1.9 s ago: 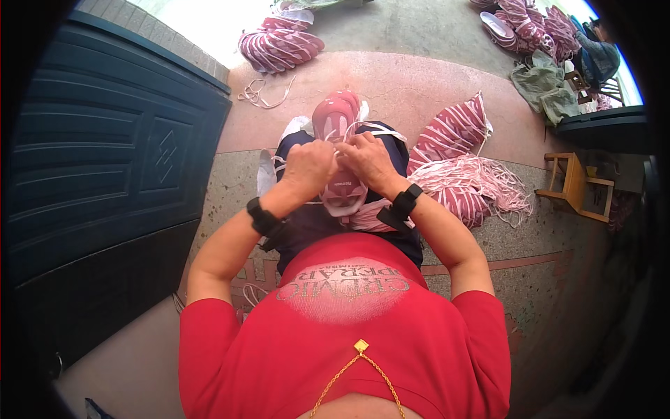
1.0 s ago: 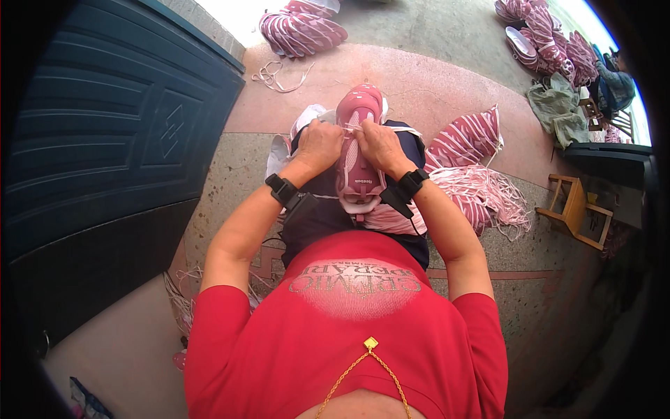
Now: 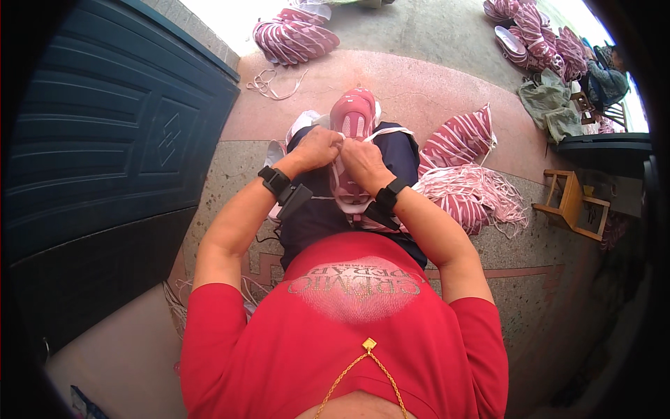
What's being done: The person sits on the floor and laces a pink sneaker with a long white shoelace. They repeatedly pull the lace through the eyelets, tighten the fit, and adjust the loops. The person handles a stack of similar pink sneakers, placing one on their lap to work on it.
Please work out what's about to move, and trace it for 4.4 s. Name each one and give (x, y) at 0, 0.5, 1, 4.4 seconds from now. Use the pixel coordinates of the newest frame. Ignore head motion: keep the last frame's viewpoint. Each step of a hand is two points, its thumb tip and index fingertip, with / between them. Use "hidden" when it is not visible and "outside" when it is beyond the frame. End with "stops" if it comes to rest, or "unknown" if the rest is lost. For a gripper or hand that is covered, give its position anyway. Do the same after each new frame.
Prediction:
long white shoelace: (358, 139) (362, 144) (358, 133) (390, 131)
left hand: (336, 148)/(340, 143) (348, 162)/(353, 152) (355, 134)/(355, 134) (379, 147)/(390, 125)
right hand: (343, 151)/(349, 150) (361, 168)/(364, 172) (366, 129)/(353, 128) unknown

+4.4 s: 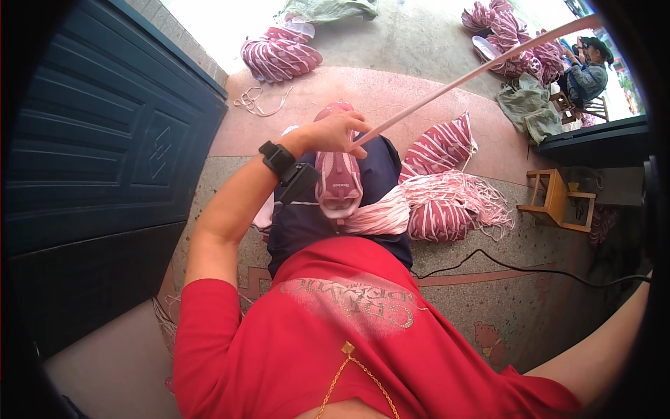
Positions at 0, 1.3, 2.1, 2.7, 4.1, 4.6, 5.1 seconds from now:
long white shoelace: (368, 136) (335, 155) (334, 154) (329, 153) (336, 151) stops
left hand: (359, 151)/(369, 131) (273, 130)/(277, 136) (261, 124)/(268, 128) (99, 131)/(108, 126) (314, 156)/(311, 156) (322, 155)/(316, 152) (318, 166)/(319, 158)

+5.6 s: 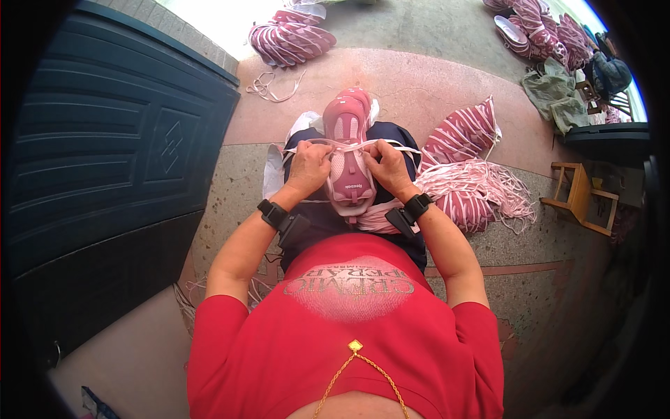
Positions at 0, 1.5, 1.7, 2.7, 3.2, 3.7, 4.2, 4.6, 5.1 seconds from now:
left hand: (327, 157)/(331, 149) (340, 154)/(330, 147) (336, 160)/(328, 148) (329, 135)/(332, 119) (343, 135)/(345, 125) (139, 112)/(139, 128) (240, 121)/(243, 129) (324, 154)/(326, 157) (325, 158)/(322, 157)

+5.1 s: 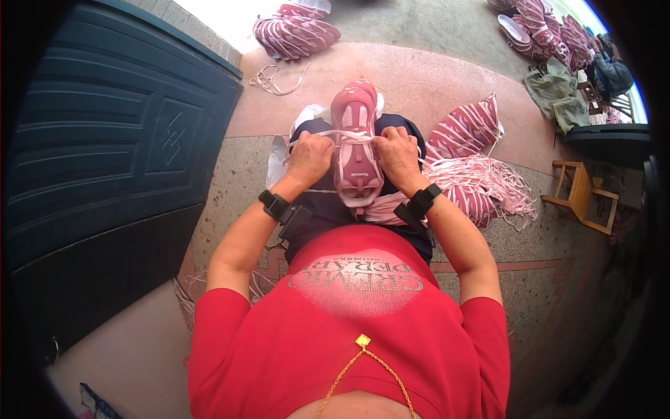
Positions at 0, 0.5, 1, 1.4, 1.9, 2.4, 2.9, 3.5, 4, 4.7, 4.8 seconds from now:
long white shoelace: (355, 136) (357, 137) (357, 138) (381, 140) (359, 136) (354, 136) (350, 136) (354, 144) stops
left hand: (332, 148)/(329, 147) (337, 146)/(332, 147) (339, 156)/(334, 152) (378, 130)/(378, 122) (370, 114)/(366, 107) (353, 137)/(351, 128) (328, 126)/(330, 121) (335, 131)/(337, 127) (220, 64)/(218, 80) (321, 127)/(325, 140) (333, 139)/(334, 147)
right hand: (375, 146)/(377, 145) (374, 145)/(379, 145) (374, 152)/(373, 144) (374, 153)/(380, 153) (391, 133)/(383, 126) unknown

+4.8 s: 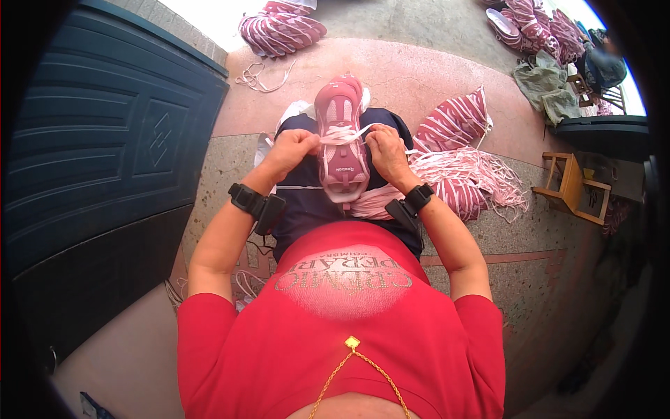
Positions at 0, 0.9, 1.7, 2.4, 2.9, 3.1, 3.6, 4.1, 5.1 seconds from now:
left hand: (317, 134)/(319, 143) (313, 146)/(310, 147) (320, 154)/(321, 148) (335, 148)/(333, 145) (331, 151)/(327, 150) (332, 152)/(326, 151) (334, 157)/(330, 145) (337, 173)/(340, 161) (331, 153)/(336, 138)
right hand: (370, 140)/(370, 137) (363, 143)/(367, 142) (366, 148)/(363, 141) (359, 148)/(358, 146) (406, 103)/(405, 105) (357, 147)/(361, 138) (355, 155)/(354, 144) (360, 143)/(358, 146) (350, 151)/(347, 144)

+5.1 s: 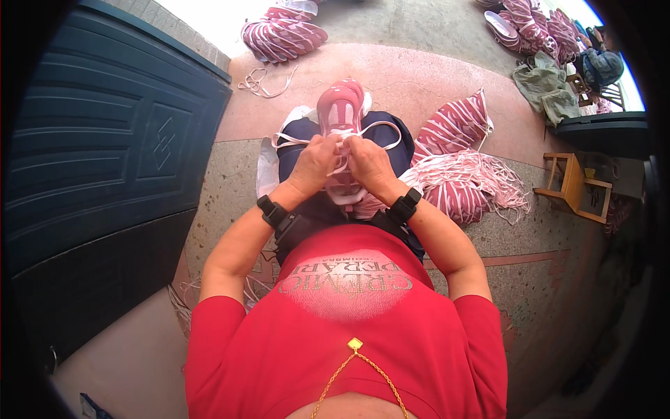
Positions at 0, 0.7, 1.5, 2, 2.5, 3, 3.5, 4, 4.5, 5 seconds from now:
left hand: (334, 156)/(338, 141) (208, 142)/(210, 138) (165, 140)/(168, 136) (234, 130)/(234, 120) (333, 140)/(319, 143) (324, 134)/(322, 141) (167, 123)/(172, 128) (250, 143)/(254, 147) (318, 158)/(319, 162) (302, 146)/(299, 155)
right hand: (352, 154)/(349, 147) (366, 142)/(376, 145) (383, 116)/(389, 119) (360, 162)/(352, 156) (349, 177)/(346, 171) (542, 206)/(540, 215) (500, 160)/(497, 167) (356, 154)/(350, 151) (355, 156)/(349, 149) (352, 139)/(358, 130)

